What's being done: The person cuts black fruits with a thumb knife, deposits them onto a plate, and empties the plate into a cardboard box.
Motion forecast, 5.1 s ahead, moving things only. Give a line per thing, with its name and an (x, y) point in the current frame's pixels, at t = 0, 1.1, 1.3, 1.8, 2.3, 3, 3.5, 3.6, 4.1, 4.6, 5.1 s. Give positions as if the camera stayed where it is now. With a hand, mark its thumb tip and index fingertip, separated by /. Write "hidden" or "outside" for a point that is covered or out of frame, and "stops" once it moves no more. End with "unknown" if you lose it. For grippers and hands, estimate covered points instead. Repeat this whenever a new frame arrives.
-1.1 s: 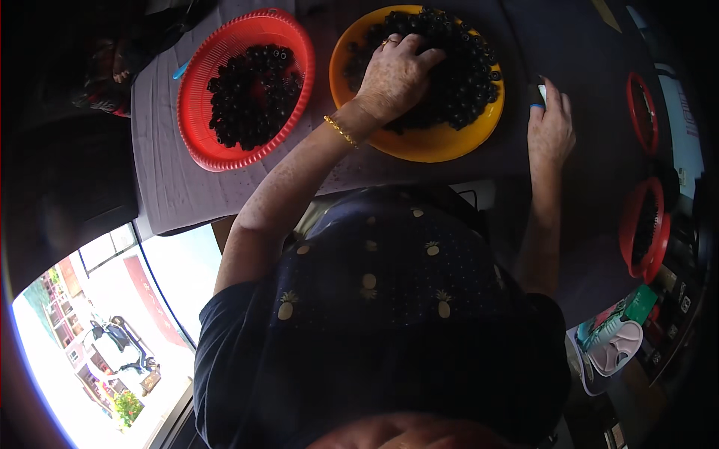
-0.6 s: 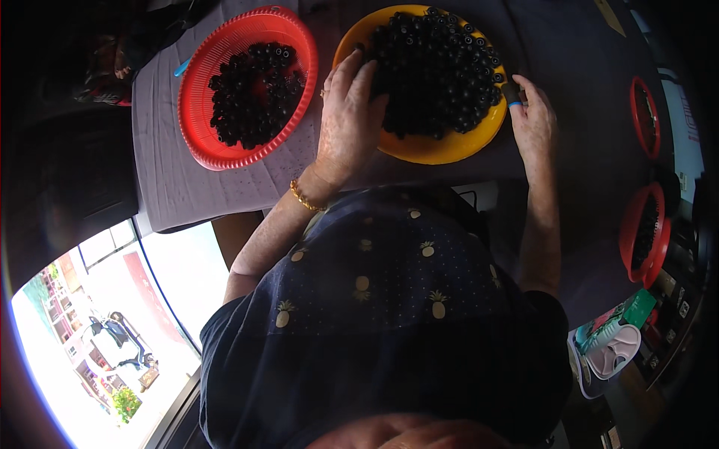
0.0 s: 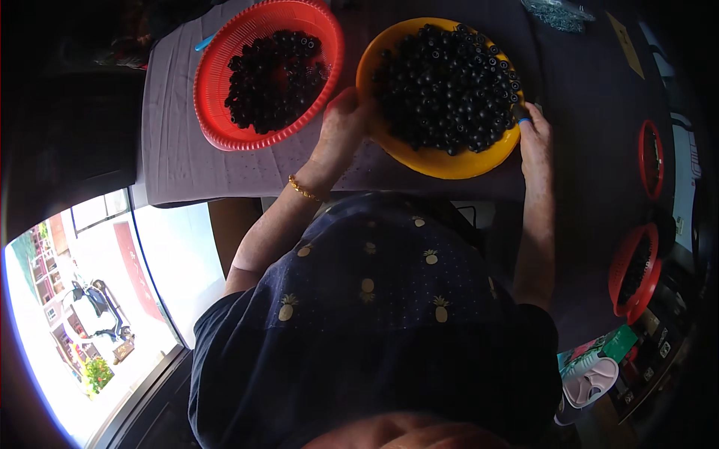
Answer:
yellow plastic plate: (440, 98) (252, 233) (249, 278) (280, 280) (257, 276) (250, 281) (233, 282) (225, 282) (213, 201) (636, 144) (579, 84)
pile of cut black fruits: (445, 88) (241, 232) (242, 288) (276, 282) (254, 277) hidden hidden hidden hidden hidden hidden
left hand: (372, 100)/(375, 97) (201, 311)/(197, 277) (230, 346)/(219, 322) (269, 331)/(259, 317) (248, 320)/(238, 308) (241, 319)/(226, 308) (230, 328)/(217, 319) (226, 330)/(215, 324) (199, 340)/(185, 309) (632, 198)/(593, 140) (417, 218)/(424, 175)
right hand: (519, 115)/(515, 99) (343, 163)/(299, 144) (278, 265)/(237, 242) (292, 260)/(270, 258) (309, 270)/(298, 261) (333, 344)/(318, 321) (347, 259)/(337, 248) unknown

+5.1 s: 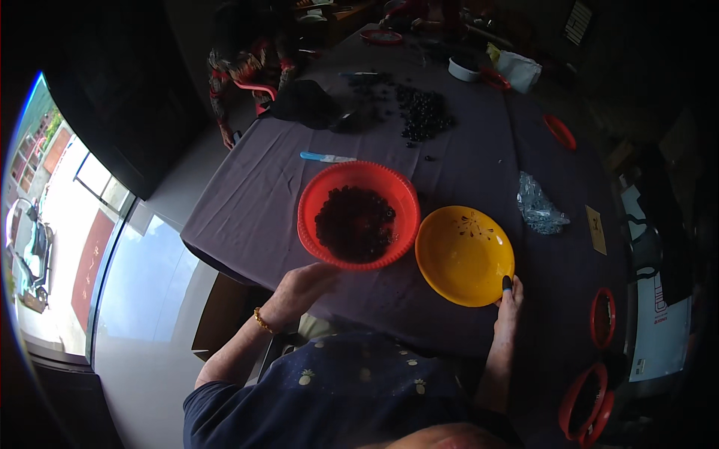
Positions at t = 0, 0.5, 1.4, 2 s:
yellow plastic plate: (465, 256) (460, 254) (493, 251) (489, 247)
red plastic basket of black fruits: (358, 216) (359, 213) (313, 209) (296, 202)
left hand: (331, 281)/(340, 271) (297, 230)/(296, 231) (270, 236)/(281, 235) (238, 213)/(233, 215)
right hand: (505, 281)/(512, 275) (495, 285)/(499, 274) (517, 288)/(522, 282) (551, 286)/(550, 263)

